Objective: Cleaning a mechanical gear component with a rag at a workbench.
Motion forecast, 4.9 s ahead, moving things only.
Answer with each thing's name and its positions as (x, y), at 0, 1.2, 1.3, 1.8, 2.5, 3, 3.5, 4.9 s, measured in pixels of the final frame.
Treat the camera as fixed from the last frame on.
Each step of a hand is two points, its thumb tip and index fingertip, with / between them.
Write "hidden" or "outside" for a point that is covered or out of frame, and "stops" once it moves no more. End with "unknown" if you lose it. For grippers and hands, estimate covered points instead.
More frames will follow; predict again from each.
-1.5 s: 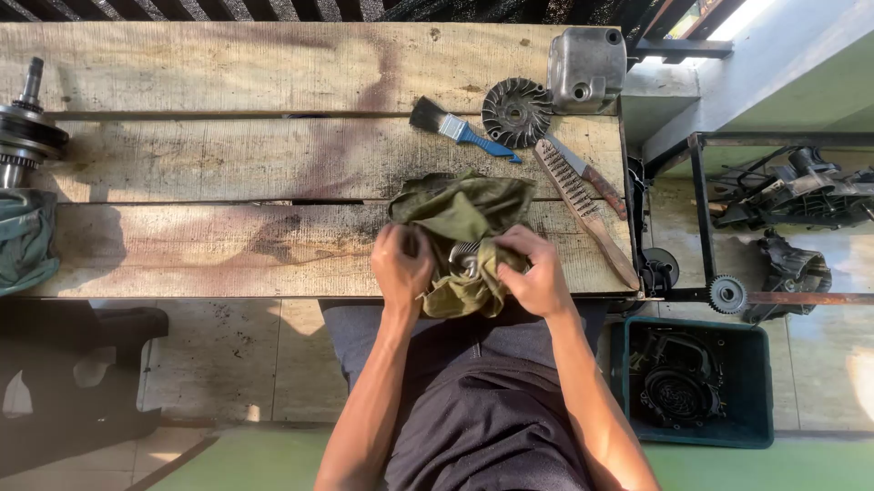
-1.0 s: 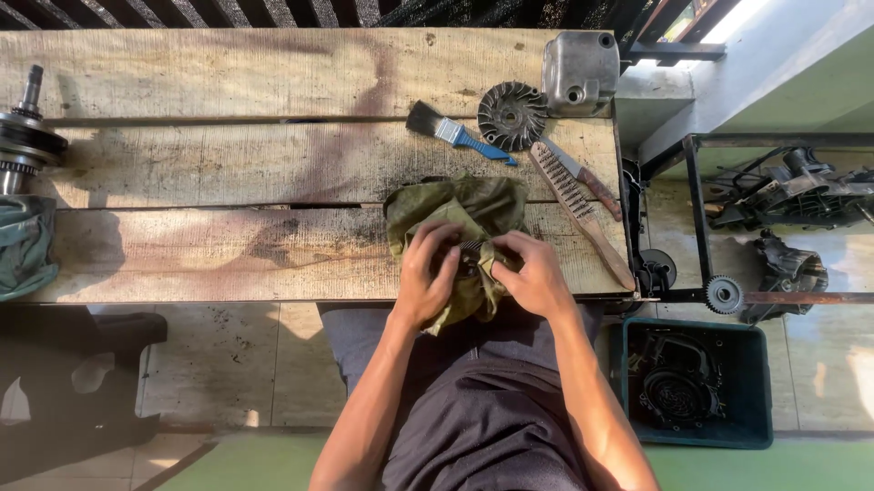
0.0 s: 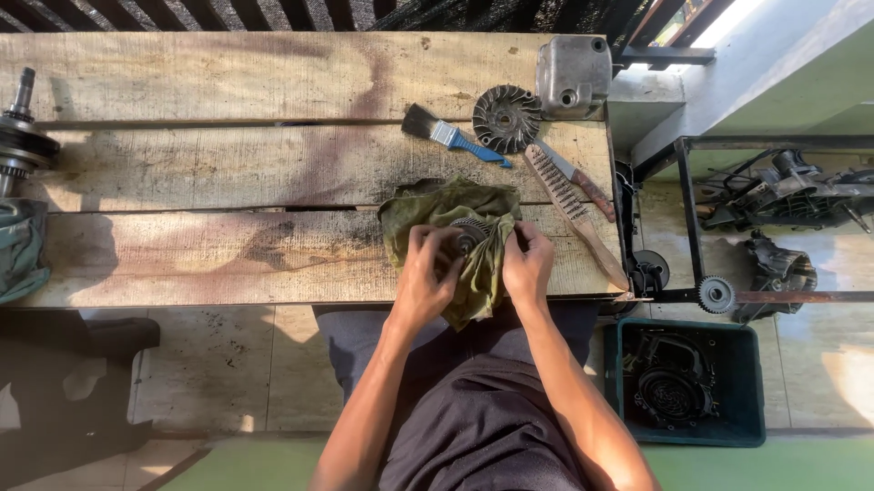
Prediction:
olive green rag: (462, 243) (489, 250) (489, 251) (496, 252) (456, 243) stops
small dark metal gear: (468, 237) (456, 261) (453, 261) (445, 243) (447, 245) (440, 241) (446, 238) (448, 242)
left hand: (464, 263)/(460, 232) (452, 228)/(443, 229) (456, 241)/(439, 248) (426, 232)/(434, 237) (434, 228)/(442, 232) (422, 227)/(433, 234) (420, 231)/(432, 237) (429, 233)/(439, 238)
right hand: (508, 220)/(499, 226) (596, 256)/(565, 232) (592, 250)/(561, 232) (586, 234)/(609, 223) (456, 252)/(458, 236) (457, 262)/(461, 257) (455, 266)/(460, 266) (463, 230)/(465, 230)

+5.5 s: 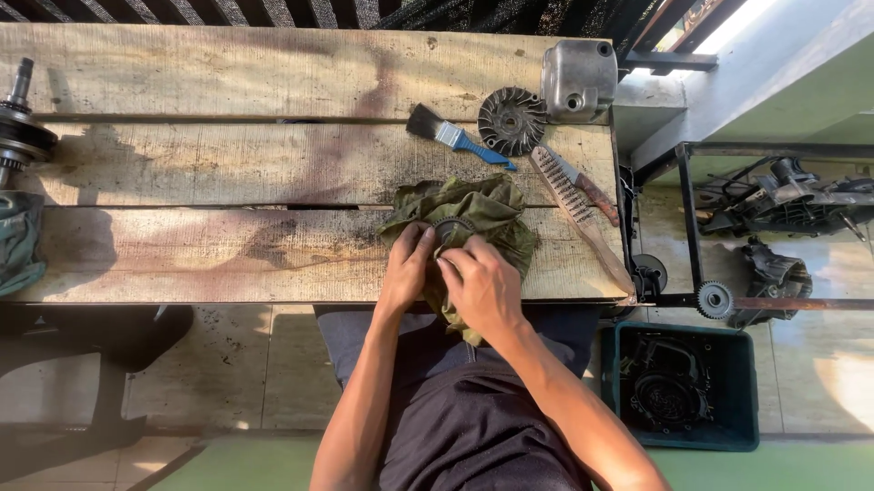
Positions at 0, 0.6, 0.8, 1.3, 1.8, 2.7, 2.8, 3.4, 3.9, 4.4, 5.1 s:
olive green rag: (471, 225) (466, 232) (474, 228) (460, 246) (462, 248) (464, 247) (465, 243) (467, 246) (465, 248) (470, 246) (468, 239)
right hand: (442, 260)/(448, 260) (467, 253)/(474, 247) (437, 264)/(439, 258) (476, 235)/(475, 233) (477, 244)/(476, 242) (477, 255)/(478, 250) (467, 259)/(464, 255) (465, 260)/(478, 247) (479, 249)/(479, 248) (466, 234)/(465, 225) (452, 265)/(456, 258)

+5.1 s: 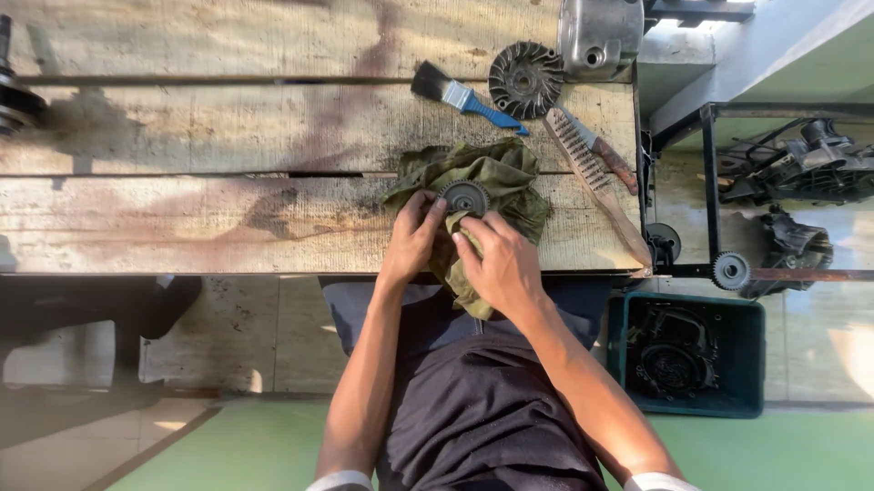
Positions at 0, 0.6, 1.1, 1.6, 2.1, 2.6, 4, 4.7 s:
right hand: (458, 236)/(462, 228) (478, 205)/(476, 202) (452, 246)/(453, 231) (473, 200)/(467, 199) (466, 244)/(461, 230) (461, 223)/(482, 200) (472, 218)/(478, 201) (457, 244)/(457, 231)

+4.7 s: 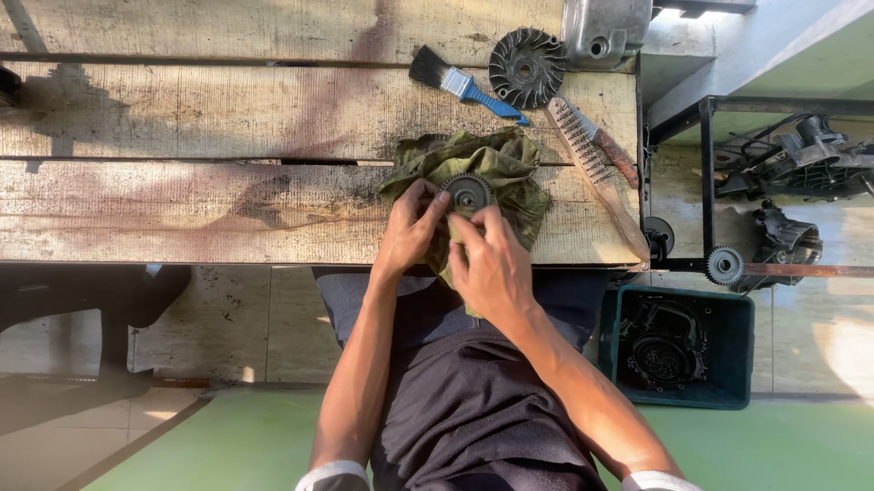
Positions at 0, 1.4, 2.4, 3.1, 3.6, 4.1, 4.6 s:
right hand: (455, 238)/(455, 223) (451, 241)/(450, 222) (486, 202)/(465, 185) (501, 212)/(476, 186) (451, 262)/(450, 219) (461, 246)/(452, 195) (487, 219)/(475, 184)

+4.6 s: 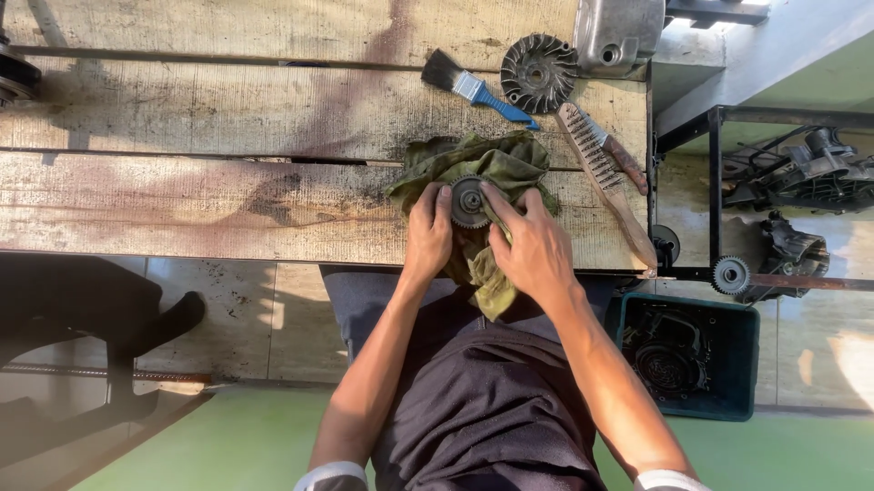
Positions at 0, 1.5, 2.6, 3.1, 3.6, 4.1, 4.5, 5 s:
right hand: (497, 221)/(486, 186) (484, 216)/(476, 190) (494, 224)/(491, 196) (471, 249)/(476, 214) (508, 221)/(505, 186) (491, 219)/(489, 201) (472, 240)/(483, 239) (483, 214)/(474, 194)

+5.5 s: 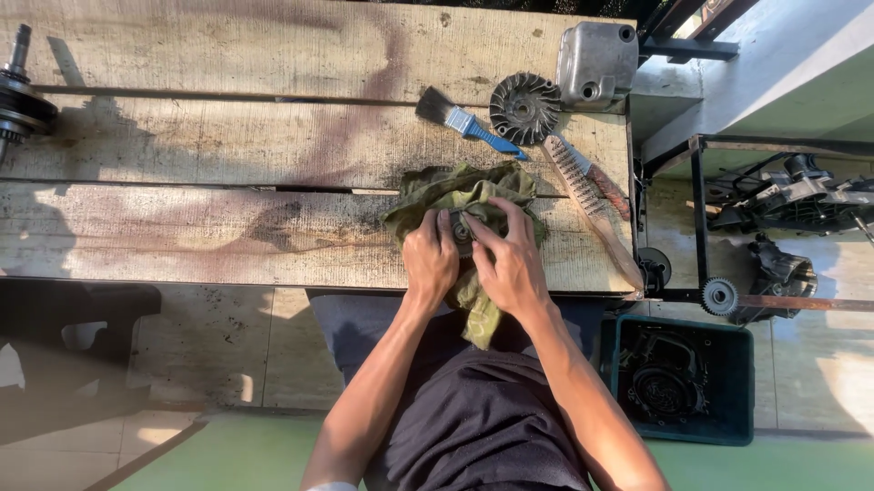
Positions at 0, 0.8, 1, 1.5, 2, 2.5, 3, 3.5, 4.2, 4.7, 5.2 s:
right hand: (475, 242)/(465, 220) (467, 282)/(471, 238) (468, 254)/(465, 215) (471, 261)/(466, 219) (477, 263)/(476, 230) (473, 268)/(475, 229) (469, 273)/(474, 234) (468, 280)/(471, 241) (468, 266)/(472, 234) (463, 267)/(470, 225) (460, 266)/(471, 232)

